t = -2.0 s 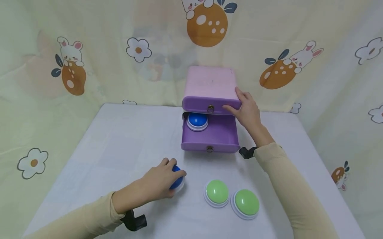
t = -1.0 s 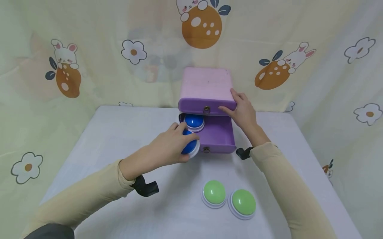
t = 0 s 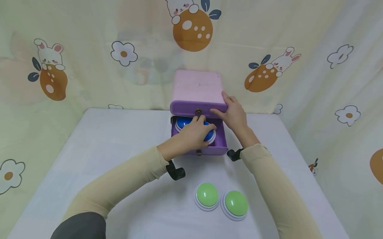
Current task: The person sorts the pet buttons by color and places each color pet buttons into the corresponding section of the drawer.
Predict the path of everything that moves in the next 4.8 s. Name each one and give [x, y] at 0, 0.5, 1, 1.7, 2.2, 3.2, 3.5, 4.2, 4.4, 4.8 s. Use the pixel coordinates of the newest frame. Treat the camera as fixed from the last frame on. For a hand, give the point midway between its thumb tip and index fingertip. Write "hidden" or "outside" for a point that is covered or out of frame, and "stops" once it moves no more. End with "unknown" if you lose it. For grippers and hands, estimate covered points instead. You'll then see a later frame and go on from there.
blue pet button: [208, 133] [214, 136] [213, 134] [210, 130] [200, 128] [200, 128] [200, 128] [200, 128] hidden hidden
purple drawer: [202, 146] [202, 146] [202, 146] [202, 146] [202, 146] [202, 146] [192, 141] [193, 130] [193, 124] [194, 122]
left hand: [218, 135] [223, 137] [223, 134] [224, 132] [209, 138] [177, 151] [179, 158] stops
right hand: [222, 101] [223, 102] [222, 102] [222, 102] [222, 101] [224, 110] [226, 131] [222, 115] [220, 112] [219, 110]

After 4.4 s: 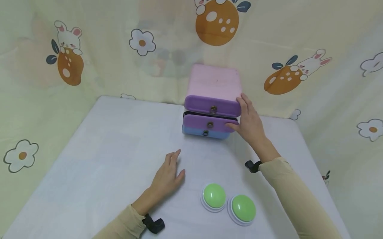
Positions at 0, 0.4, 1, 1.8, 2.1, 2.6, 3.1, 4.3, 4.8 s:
light blue drawer: [205, 133] [205, 133] [205, 133] [207, 135] [208, 142] stops
left hand: [188, 158] [191, 158] [206, 149] [213, 142] [212, 158] [211, 162] [222, 189] [228, 199] [228, 202]

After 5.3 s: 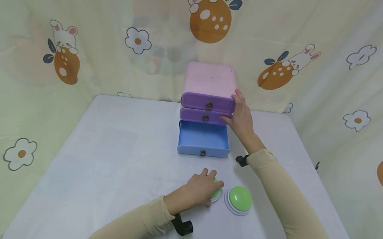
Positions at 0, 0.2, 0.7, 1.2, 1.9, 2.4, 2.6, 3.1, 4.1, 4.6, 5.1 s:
green pet button: [213, 189] [212, 187] [209, 180] [206, 173] [199, 160] [197, 152] [197, 149] [195, 142] [197, 137] [197, 138] [196, 132]
left hand: [222, 193] [221, 191] [219, 182] [216, 175] [210, 162] [208, 154] [209, 151] [207, 143] [208, 136] [208, 138] [206, 133]

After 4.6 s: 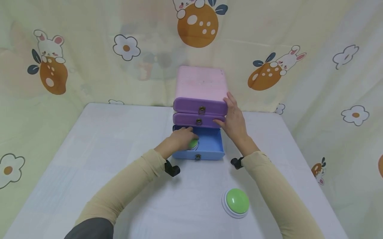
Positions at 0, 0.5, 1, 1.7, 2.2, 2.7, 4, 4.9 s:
green pet button: [190, 142] [189, 136] [188, 134] [185, 135] stops
green pet button: [236, 202] [236, 202] [236, 202] [236, 202] [240, 202] [240, 199] [210, 141] [209, 141]
left hand: [201, 142] [199, 136] [203, 135] [240, 194] [251, 211] [250, 206] [224, 138] [221, 141]

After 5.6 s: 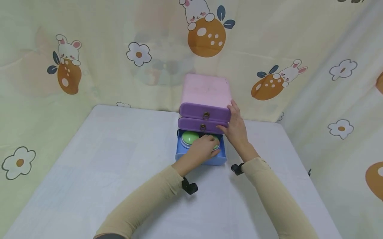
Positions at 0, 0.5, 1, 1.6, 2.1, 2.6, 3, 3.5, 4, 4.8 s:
light blue drawer: [201, 150] [201, 150] [201, 150] [201, 151] [201, 150] [202, 146] [201, 143] [200, 140] stops
left hand: [224, 147] [184, 150] [183, 151] [184, 149] [184, 147] [185, 140] unknown

